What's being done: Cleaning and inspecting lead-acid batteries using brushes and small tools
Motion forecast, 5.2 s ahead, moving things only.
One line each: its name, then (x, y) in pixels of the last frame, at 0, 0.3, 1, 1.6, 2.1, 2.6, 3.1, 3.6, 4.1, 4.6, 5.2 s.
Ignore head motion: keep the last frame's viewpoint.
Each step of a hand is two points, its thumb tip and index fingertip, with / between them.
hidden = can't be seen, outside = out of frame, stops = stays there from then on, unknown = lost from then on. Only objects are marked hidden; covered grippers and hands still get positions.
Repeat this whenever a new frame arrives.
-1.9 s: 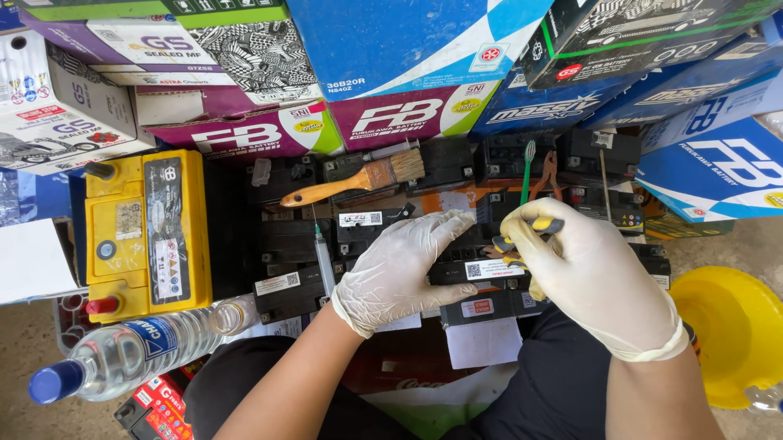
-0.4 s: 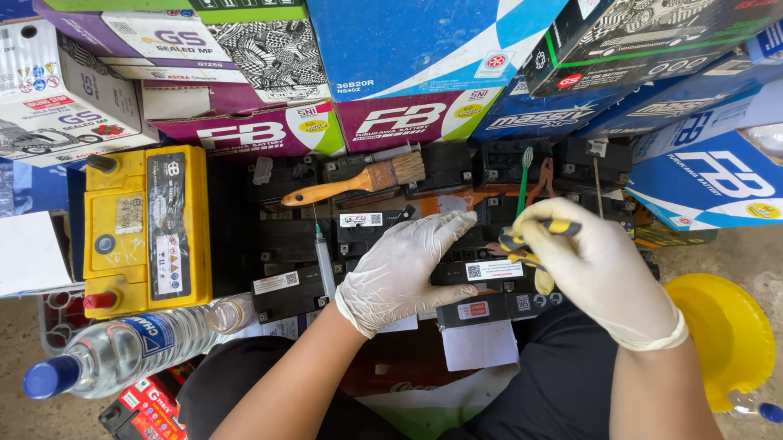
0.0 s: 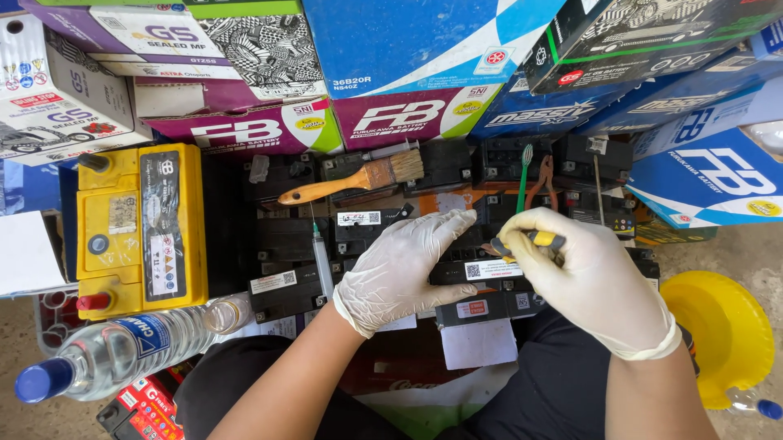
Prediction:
yellow and black handled pliers: (519, 248) (512, 251) (518, 249) (522, 250) (525, 249) (526, 245) (523, 247) (520, 246) (523, 231) stops
left hand: (475, 294)/(473, 215) (475, 294)/(472, 216) (474, 292)/(469, 247) (477, 289)/(476, 251) (479, 283)/(480, 253) (485, 269)/(491, 245) (483, 257)/(477, 254) (469, 249)/(473, 249) (361, 209)/(363, 204) (354, 221)/(354, 222) (364, 215)/(367, 219)
right hand: (514, 246)/(502, 245) (511, 233)/(498, 239) (511, 245)/(502, 244) (525, 232)/(506, 233) (530, 219)/(507, 225) (541, 212)/(515, 217) (543, 210)/(515, 214) (543, 206)/(516, 209) (553, 201)/(527, 203) (548, 201)/(528, 205) (549, 205)/(529, 206)

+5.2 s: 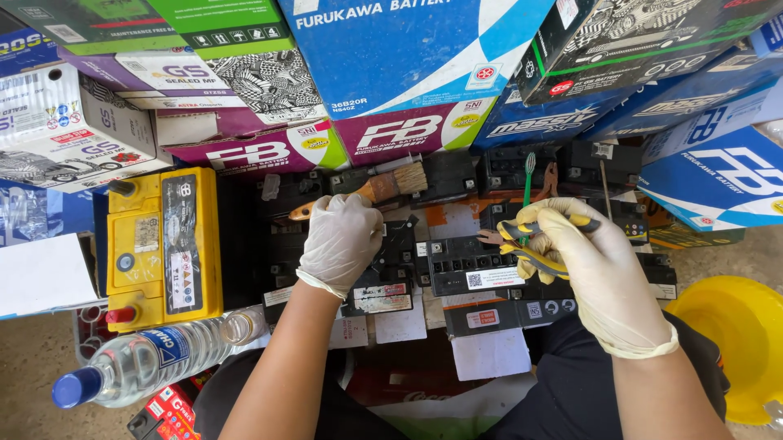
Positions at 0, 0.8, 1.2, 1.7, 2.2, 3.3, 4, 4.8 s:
yellow and black handled pliers: (521, 242) (521, 242) (521, 242) (521, 242) (522, 242) (524, 242) (536, 245) (535, 250)
left hand: (370, 228)/(373, 233) (361, 240)/(374, 232) (366, 250)/(376, 247) (376, 246)/(376, 237) (377, 249)/(379, 235) (375, 242)/(373, 247) (369, 231)/(373, 224) (367, 231)/(382, 220)

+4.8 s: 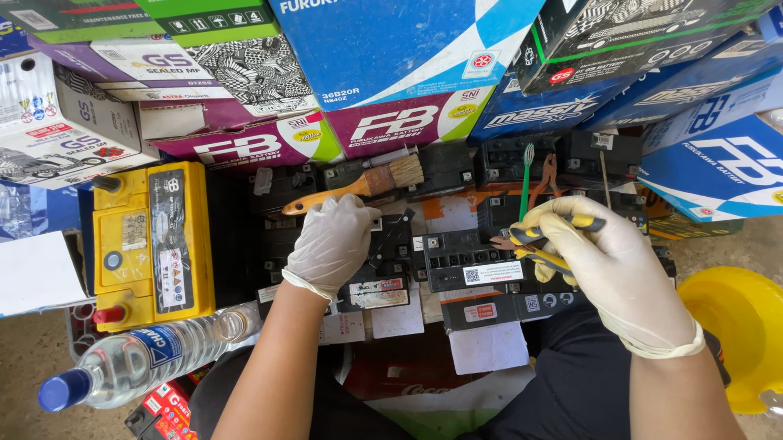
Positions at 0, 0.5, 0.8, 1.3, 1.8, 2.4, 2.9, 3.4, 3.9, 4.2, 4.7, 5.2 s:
yellow and black handled pliers: (533, 244) (536, 245) (532, 251) (527, 250) (519, 255) (532, 250) (521, 246) stops
left hand: (362, 225)/(378, 214) (389, 209)/(397, 188) (470, 300)/(461, 206) (477, 297)/(476, 219) stops
right hand: (546, 219)/(528, 221) (544, 222)/(528, 221) (532, 230)/(515, 228) (535, 228)/(515, 216) (508, 278)/(492, 237) (536, 204)/(506, 217) (533, 191)/(490, 198) (519, 233)/(502, 183) (537, 237)/(504, 190) (537, 244)/(495, 202) (549, 238)/(514, 201) (548, 246)/(509, 242)

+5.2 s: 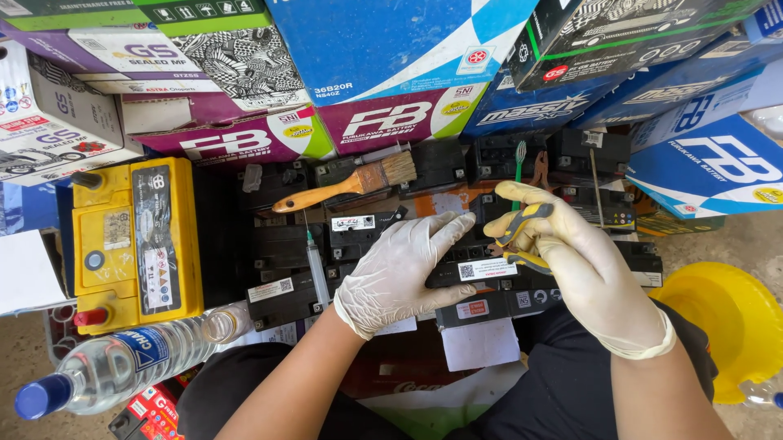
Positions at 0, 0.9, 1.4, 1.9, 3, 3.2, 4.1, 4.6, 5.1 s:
right hand: (545, 244)/(507, 239) (546, 240)/(520, 246) (536, 246)/(491, 191) (535, 215)/(493, 194) (534, 223)/(490, 206) (537, 217)/(497, 200) (534, 238)/(491, 212) (528, 250)/(480, 241) (529, 249)/(482, 236)

